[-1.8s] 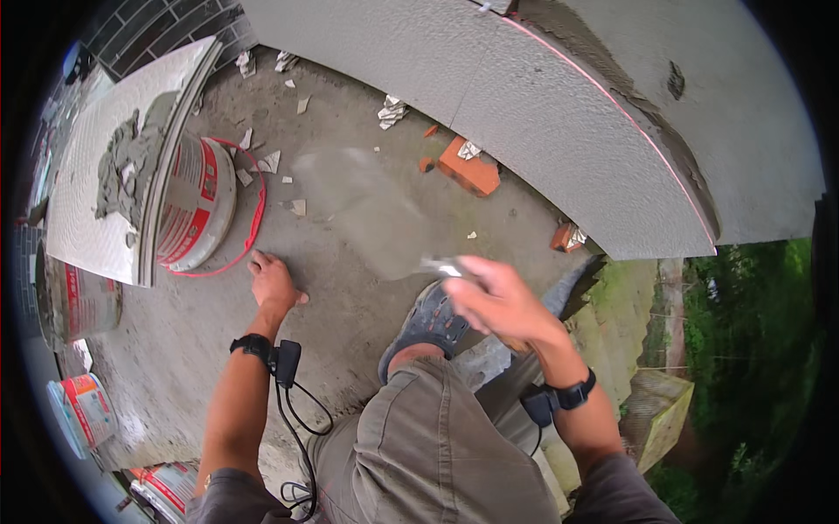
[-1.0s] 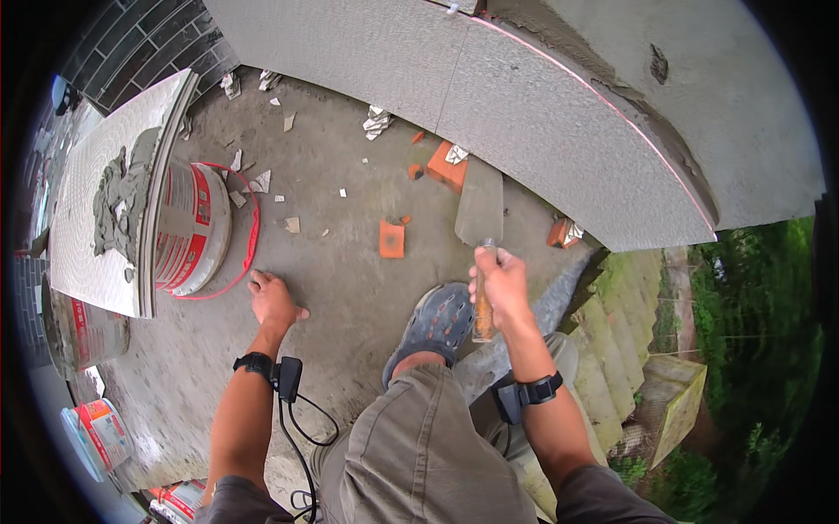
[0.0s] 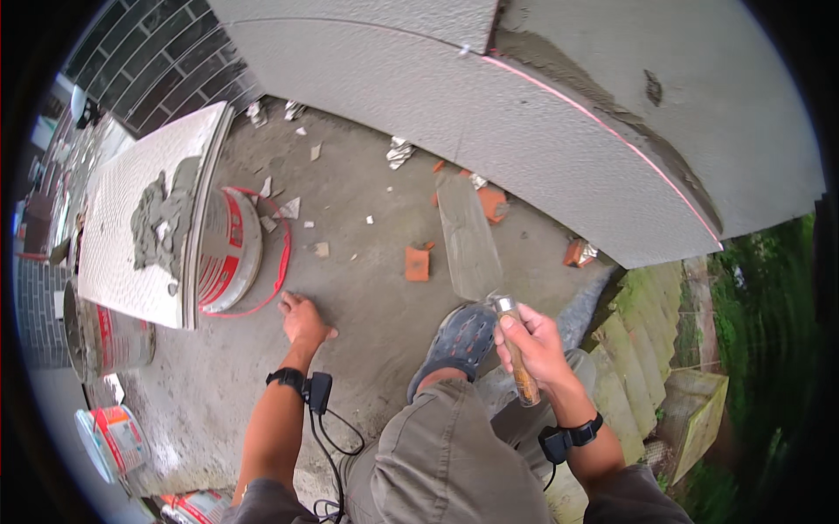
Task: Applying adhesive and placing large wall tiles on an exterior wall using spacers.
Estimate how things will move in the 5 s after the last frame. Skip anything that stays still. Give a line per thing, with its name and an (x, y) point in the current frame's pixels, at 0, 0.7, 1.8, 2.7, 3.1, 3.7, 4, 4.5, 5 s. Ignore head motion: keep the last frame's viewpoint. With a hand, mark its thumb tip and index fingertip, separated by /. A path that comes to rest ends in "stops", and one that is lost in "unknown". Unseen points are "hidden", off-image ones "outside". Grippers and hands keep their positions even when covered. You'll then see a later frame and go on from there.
steel trowel with wooden handle: (481, 278) (519, 294) (519, 317) (526, 284) (277, 234) (259, 154) (376, 225) (530, 283) (507, 264)
left hand: (332, 336)/(294, 294) (324, 333)/(290, 291) (325, 333)/(294, 296) (338, 330)/(303, 294) (341, 331)/(299, 292) (340, 330)/(313, 303) (330, 333)/(294, 294) (321, 333)/(291, 296) (323, 333)/(295, 300)
right hand: (506, 318)/(500, 325) (530, 325)/(527, 337) (519, 339)/(517, 352) (534, 345)/(531, 338) (366, 265)/(337, 231) (280, 178)/(301, 206) (400, 250)/(411, 259) (517, 309)/(516, 316) (494, 283)/(495, 293)

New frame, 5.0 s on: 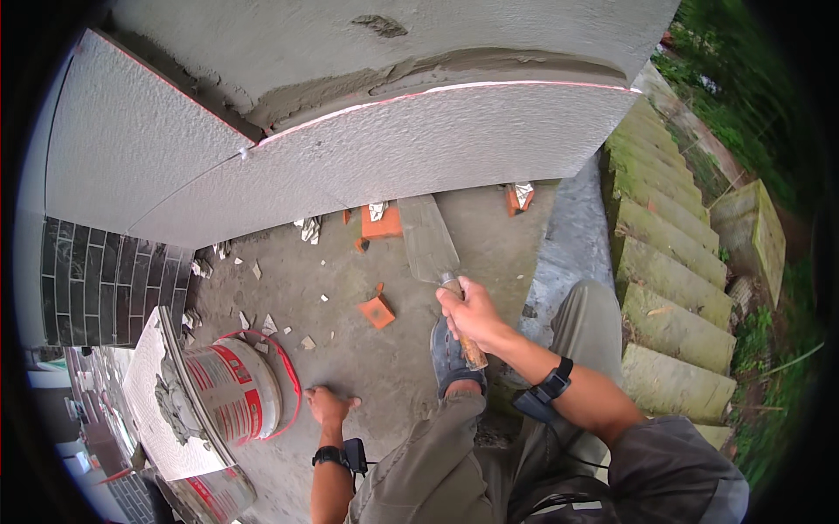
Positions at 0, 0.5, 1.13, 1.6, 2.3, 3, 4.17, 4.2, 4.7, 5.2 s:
steel trowel with wooden handle: (439, 267) (434, 269) (515, 285) (536, 292) (511, 280) (449, 258) (489, 261) (488, 260) (497, 264) (470, 267)
small orange brick piece: (378, 312) (378, 312) (378, 312) (378, 312) (378, 312) (370, 322) (365, 314) (364, 314) (360, 309) (354, 310)
left hand: (357, 404)/(322, 392) (357, 406)/(320, 395) (411, 208)/(418, 206) (413, 193)/(417, 186) (403, 219)/(410, 216) (351, 315)/(347, 316) (347, 313)/(345, 311) (348, 313)/(346, 311) (355, 312)/(355, 310) (356, 312)/(355, 310)
right hand: (438, 292)/(447, 299) (433, 303)/(448, 289) (521, 326)/(533, 326) (538, 334)/(548, 334) (522, 317)/(531, 309) (463, 285)/(469, 278) (476, 288)/(480, 291) (478, 288)/(481, 291) (498, 291)/(498, 293) (469, 295)/(472, 294)

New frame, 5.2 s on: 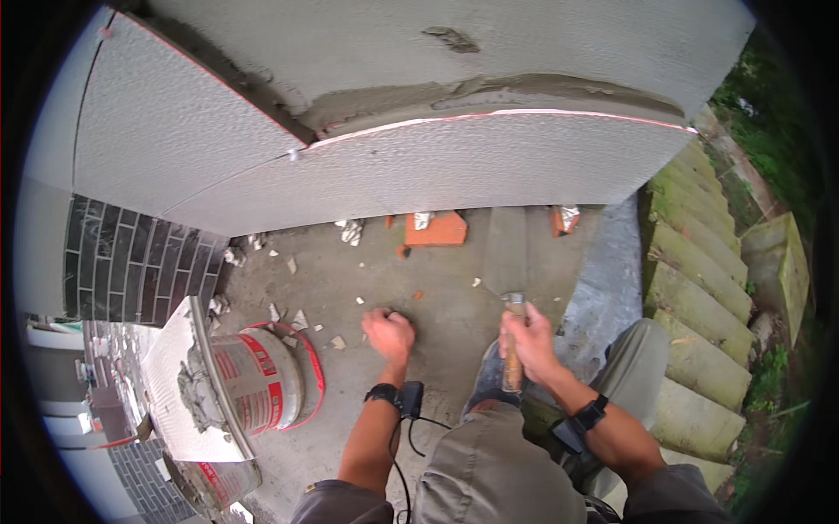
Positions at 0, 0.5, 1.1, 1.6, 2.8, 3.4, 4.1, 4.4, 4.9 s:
steel trowel with wooden handle: (511, 286) (482, 281) (566, 312) (599, 289) (633, 287) (623, 282) (619, 306) (627, 321) (395, 248)
left hand: (390, 316)/(389, 314) (386, 316)/(385, 314) (385, 316)/(385, 315) (385, 317)/(384, 315) (383, 317)/(382, 316) (379, 316)/(375, 313) (388, 316)/(383, 313) (401, 304)/(392, 305) (485, 377)/(485, 338)
right hand: (508, 314)/(510, 313) (470, 312)/(474, 315) (576, 351)/(583, 356) (615, 318)/(619, 329) (637, 311)/(633, 317) (618, 311)/(620, 315) (612, 331)/(612, 336) (625, 361)/(630, 356) (463, 357)/(452, 317)

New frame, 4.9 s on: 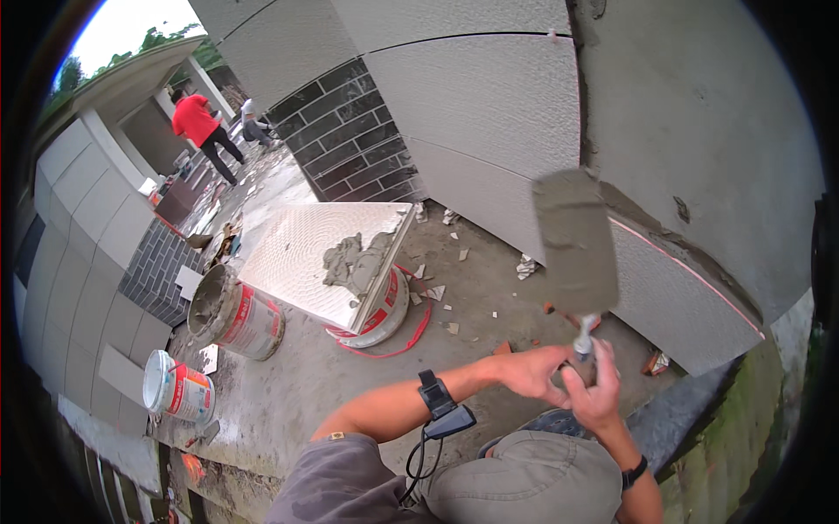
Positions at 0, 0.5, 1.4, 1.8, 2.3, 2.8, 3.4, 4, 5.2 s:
steel trowel with wooden handle: (582, 286) (254, 226) (290, 262) (290, 262) (290, 262) (290, 262) (290, 262) (290, 262) hidden
left hand: (565, 398)/(582, 374) (285, 285)/(282, 267) (217, 318)/(227, 327) (337, 422)/(333, 424) (471, 364)/(466, 361) (486, 366)/(483, 356) (479, 389)/(475, 362) (479, 388)/(474, 361) (467, 382)/(467, 354)
right hand: (574, 368)/(585, 342) (684, 468)/(677, 470) outside outside outside outside outside outside outside

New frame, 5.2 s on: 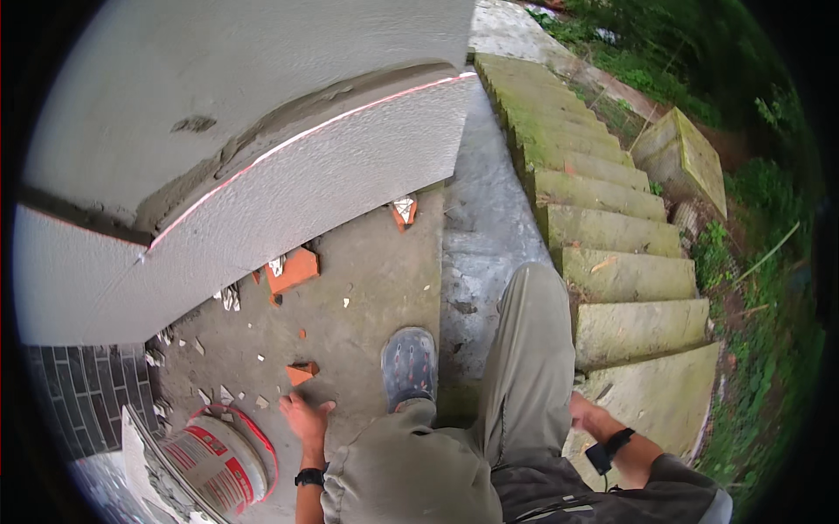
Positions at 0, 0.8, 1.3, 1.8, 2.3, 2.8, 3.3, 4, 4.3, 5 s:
small tile shard shim: hidden hidden hidden hidden (412, 217) (410, 236) (389, 277) stops
left hand: (329, 409)/(298, 398) (369, 222)/(374, 219) (373, 213)/(379, 210) (372, 214)/(376, 210) (372, 214)/(376, 210) (371, 216)/(373, 210) (368, 217)/(372, 212) (358, 214)/(359, 210) (379, 201)/(374, 205) (376, 202)/(376, 202)
right hand: (546, 396)/(540, 394) (397, 214)/(412, 208) (395, 207)/(411, 207) (398, 211)/(413, 205) (402, 210)/(416, 205) (404, 231)/(420, 227) (408, 212)/(412, 207) (402, 210)/(407, 201) (473, 171)/(484, 152) (473, 167)/(467, 134)

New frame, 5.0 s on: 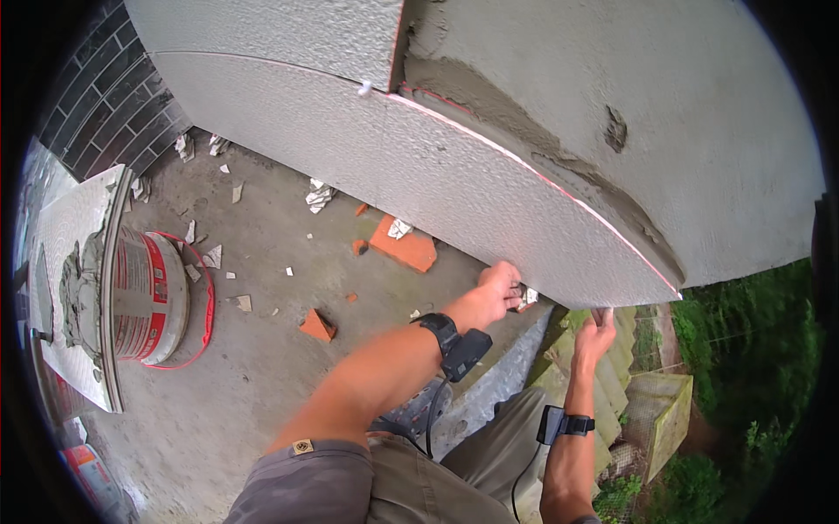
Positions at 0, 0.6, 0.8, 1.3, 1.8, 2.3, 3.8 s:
left hand: (515, 273)/(515, 273) (461, 361)/(457, 353) (402, 344)/(386, 341) (257, 325)/(251, 327) (206, 443)/(200, 432) (217, 481)/(208, 468) unknown
right hand: (590, 321)/(606, 296) (582, 323)/(592, 295) (592, 324)/(600, 296) (600, 313)/(608, 296) (600, 276)/(606, 261) (564, 292)/(582, 274) outside

